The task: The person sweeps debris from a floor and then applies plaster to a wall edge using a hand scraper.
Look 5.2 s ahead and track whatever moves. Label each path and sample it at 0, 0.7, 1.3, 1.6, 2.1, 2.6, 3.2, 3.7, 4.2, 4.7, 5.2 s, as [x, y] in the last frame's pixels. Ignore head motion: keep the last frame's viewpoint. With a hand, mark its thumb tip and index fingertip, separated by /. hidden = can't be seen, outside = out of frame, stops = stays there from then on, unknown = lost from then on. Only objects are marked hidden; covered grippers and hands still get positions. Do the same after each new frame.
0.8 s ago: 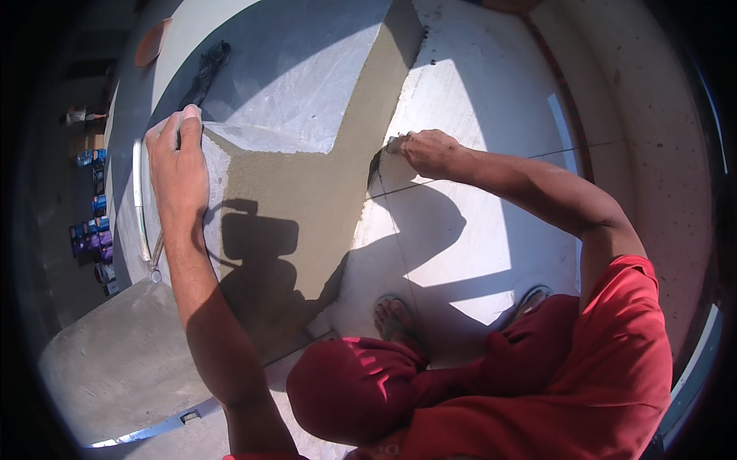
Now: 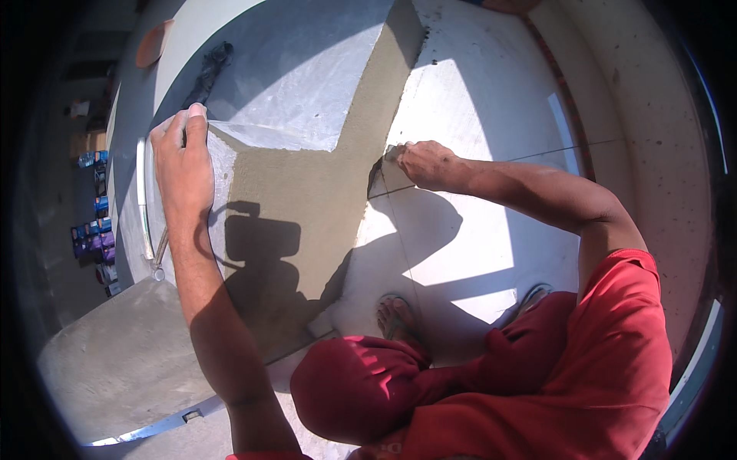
small metal hand scraper: [396, 153] [396, 161] [391, 171] [408, 182] [413, 196] [393, 235] [380, 221] [376, 218] [383, 218] [379, 208] [388, 200]
left hand: [199, 108]/[192, 110] [201, 105]/[194, 109] [204, 103]/[192, 108] [213, 101]/[209, 111] [116, 138]/[128, 130] [427, 318]/[417, 322] [432, 317]/[428, 316] stops
right hand: [413, 163]/[420, 165] [410, 174]/[418, 179] [406, 183]/[415, 188] [428, 188]/[425, 185] [434, 198]/[424, 197] [414, 247]/[406, 228] [400, 238]/[387, 220] [396, 237]/[385, 219] [401, 234]/[388, 216] [400, 225]/[386, 208] [408, 216]/[395, 199]

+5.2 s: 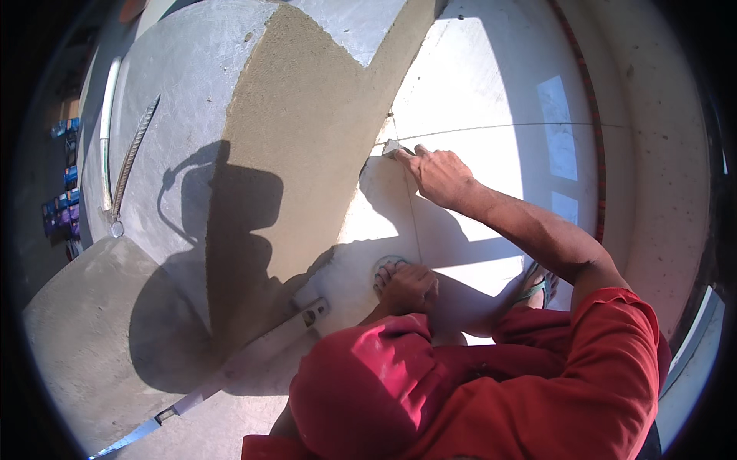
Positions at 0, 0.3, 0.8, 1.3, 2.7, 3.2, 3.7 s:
small metal hand scraper: [396, 149] [395, 145] [396, 135] [397, 125] [374, 181] [453, 171] [603, 184]
right hand: [418, 169]/[403, 150] [417, 156]/[407, 142] [422, 153]/[407, 136] [422, 142]/[408, 127] [397, 206]/[380, 182] [478, 176]/[468, 158] [591, 186]/[602, 191]

